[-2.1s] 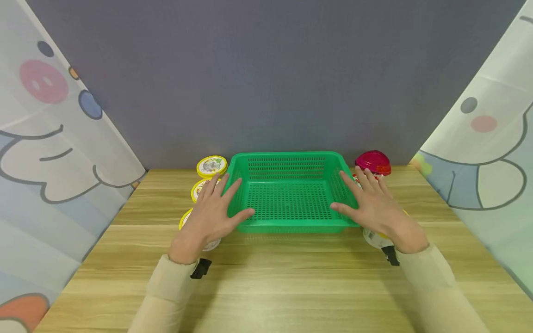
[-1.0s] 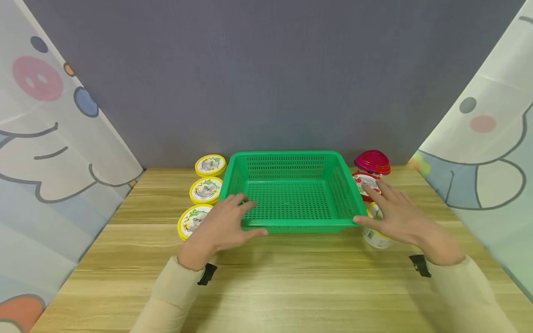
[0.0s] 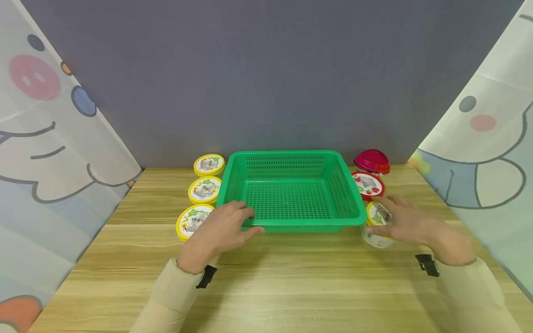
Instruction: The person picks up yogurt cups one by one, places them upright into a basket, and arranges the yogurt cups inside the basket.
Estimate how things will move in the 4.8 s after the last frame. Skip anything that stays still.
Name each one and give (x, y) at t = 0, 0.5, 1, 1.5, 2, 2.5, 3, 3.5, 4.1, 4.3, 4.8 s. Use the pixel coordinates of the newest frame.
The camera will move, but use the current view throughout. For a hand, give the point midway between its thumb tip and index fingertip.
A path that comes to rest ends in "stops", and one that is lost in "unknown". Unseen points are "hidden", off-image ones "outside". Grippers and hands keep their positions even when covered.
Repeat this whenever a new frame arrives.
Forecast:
yogurt cup with yellow lid: (380, 225) (380, 226) (381, 226) (384, 222) (386, 211) (386, 199) (380, 184) (363, 172) (343, 161) (336, 161) (326, 165)
right hand: (373, 218) (374, 221) (375, 219) (380, 212) (380, 201) (381, 189) (376, 172) (358, 158) (336, 147) (328, 148) (318, 155)

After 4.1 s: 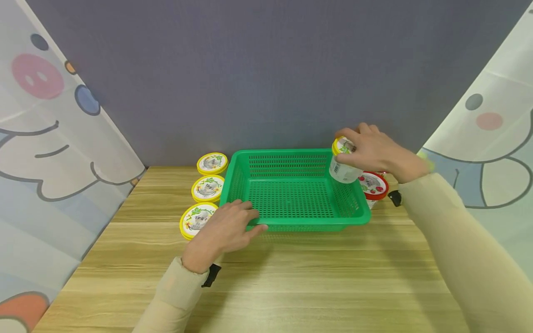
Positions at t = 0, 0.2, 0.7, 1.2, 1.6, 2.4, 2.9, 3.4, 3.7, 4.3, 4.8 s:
yogurt cup with yellow lid: (346, 160) (340, 160) (330, 164) (324, 170) (319, 174) stops
right hand: (340, 146) (332, 147) (321, 153) (315, 162) (309, 166) (305, 171) (305, 170) (306, 166) (309, 162) (322, 162) (339, 160)

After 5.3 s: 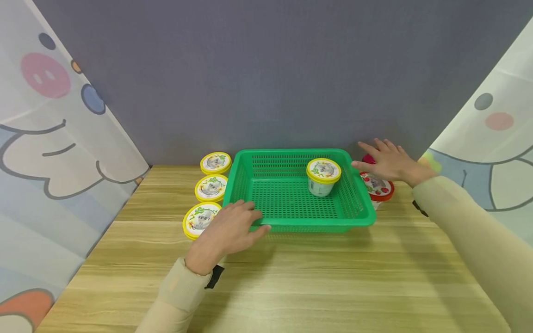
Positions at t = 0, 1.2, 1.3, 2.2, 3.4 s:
yogurt cup with magenta domed lid: (371, 161) (376, 162) (376, 162) (379, 159) (379, 148)
right hand: (361, 153) (372, 155) (372, 155) (376, 149) (377, 131)

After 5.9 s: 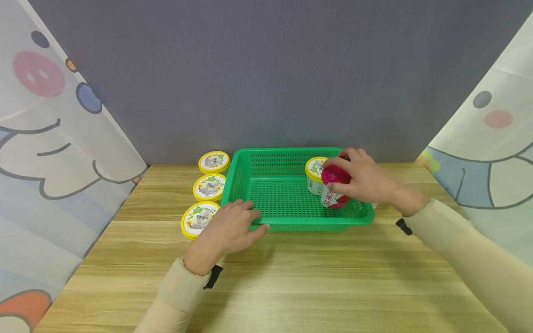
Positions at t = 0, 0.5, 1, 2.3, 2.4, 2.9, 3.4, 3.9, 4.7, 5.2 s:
yogurt cup with magenta domed lid: (336, 186) (332, 196) stops
right hand: (330, 178) (325, 191) (324, 197) (322, 198) (321, 198) (318, 195) (321, 189) (328, 185) (344, 177) (352, 172)

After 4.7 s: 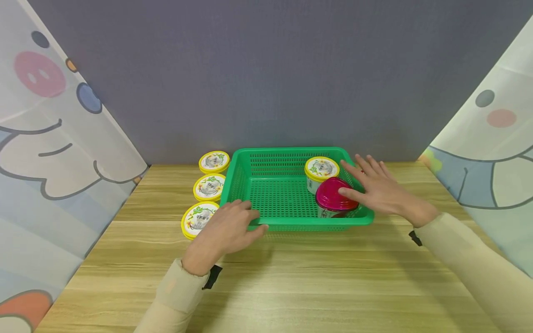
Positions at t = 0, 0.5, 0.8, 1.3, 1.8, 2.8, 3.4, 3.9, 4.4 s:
yogurt cup with red-rimmed lid: (377, 186) (377, 186) (377, 186) (377, 186) (377, 186) (376, 190) (379, 189) (381, 181) (381, 172)
right hand: (345, 177) (353, 172) (362, 170) (372, 172) (367, 182) (362, 187) (370, 182) (372, 172) (375, 161)

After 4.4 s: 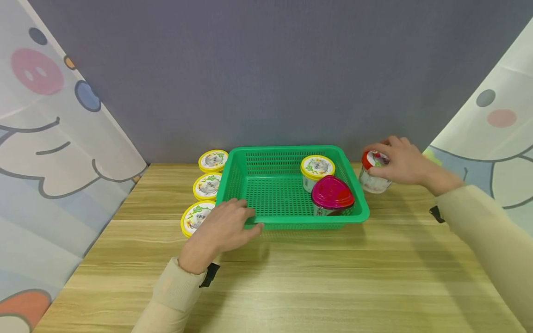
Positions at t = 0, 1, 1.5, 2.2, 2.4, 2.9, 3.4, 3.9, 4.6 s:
yogurt cup with red-rimmed lid: (376, 170) (365, 157) (354, 157) (334, 160) (327, 162) (311, 166) (297, 175) (292, 183) (288, 191)
right hand: (373, 160) (361, 144) (348, 145) (327, 150) (321, 151) (304, 156) (288, 167) (282, 178) (278, 191)

